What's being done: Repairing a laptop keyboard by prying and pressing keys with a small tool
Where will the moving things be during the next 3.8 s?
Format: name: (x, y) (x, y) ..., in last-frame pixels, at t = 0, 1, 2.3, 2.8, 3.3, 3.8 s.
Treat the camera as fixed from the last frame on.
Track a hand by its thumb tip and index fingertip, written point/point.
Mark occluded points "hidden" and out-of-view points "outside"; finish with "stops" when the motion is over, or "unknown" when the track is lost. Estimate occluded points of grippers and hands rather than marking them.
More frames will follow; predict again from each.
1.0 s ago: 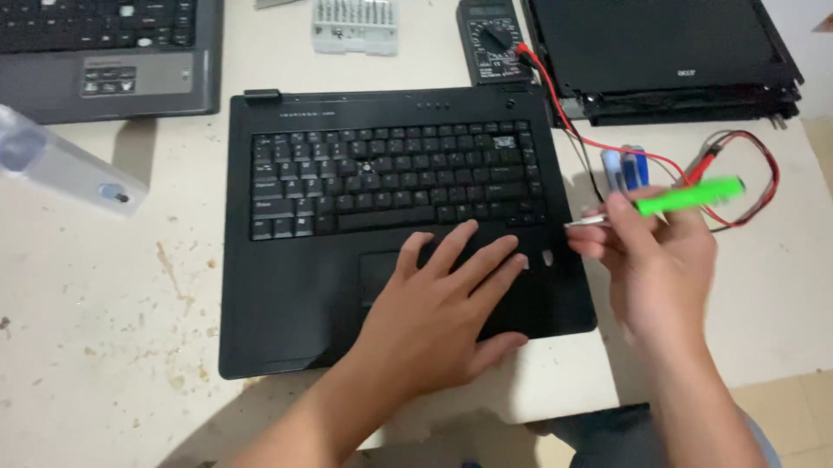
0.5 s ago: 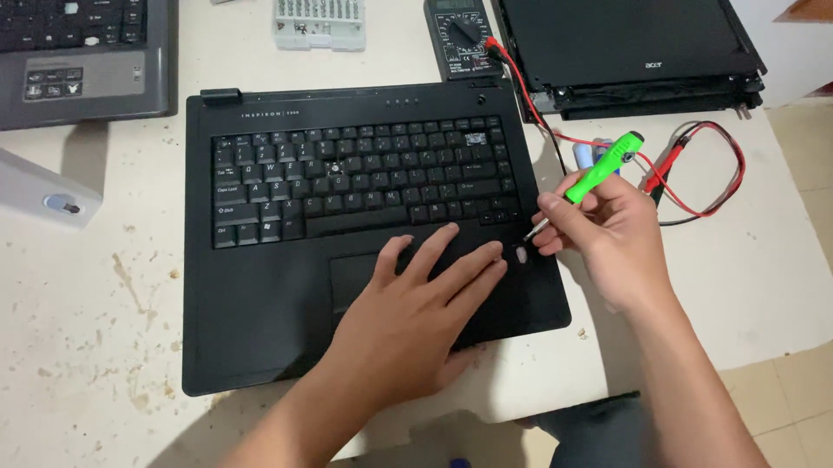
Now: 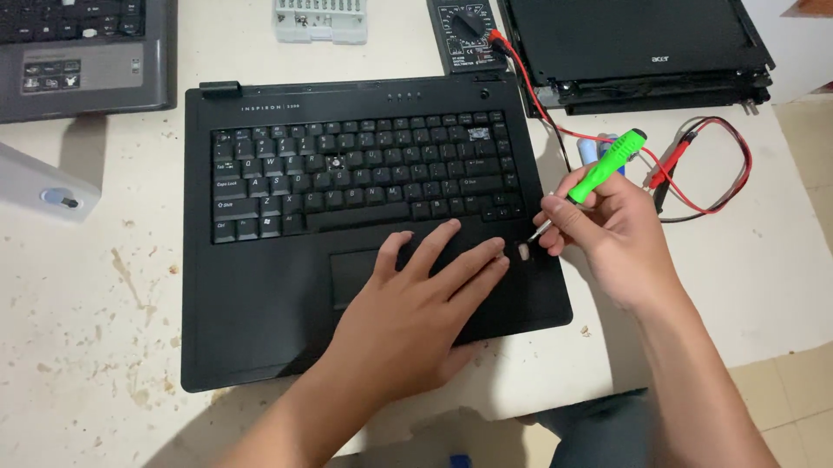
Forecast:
green-handled precision screwdriver: (588, 183) (631, 165) (458, 204) (467, 198) (690, 108) (643, 100)
left hand: (484, 343)/(503, 262) (485, 344)/(506, 261) (240, 233)/(256, 211) (217, 228)/(204, 221) (246, 231)/(207, 188) (239, 209)/(216, 176)
right hand: (546, 203)/(554, 204) (599, 165)/(603, 172) (427, 206)/(433, 201) (437, 202)/(441, 191) (677, 87)/(647, 92) (641, 99)/(659, 97)

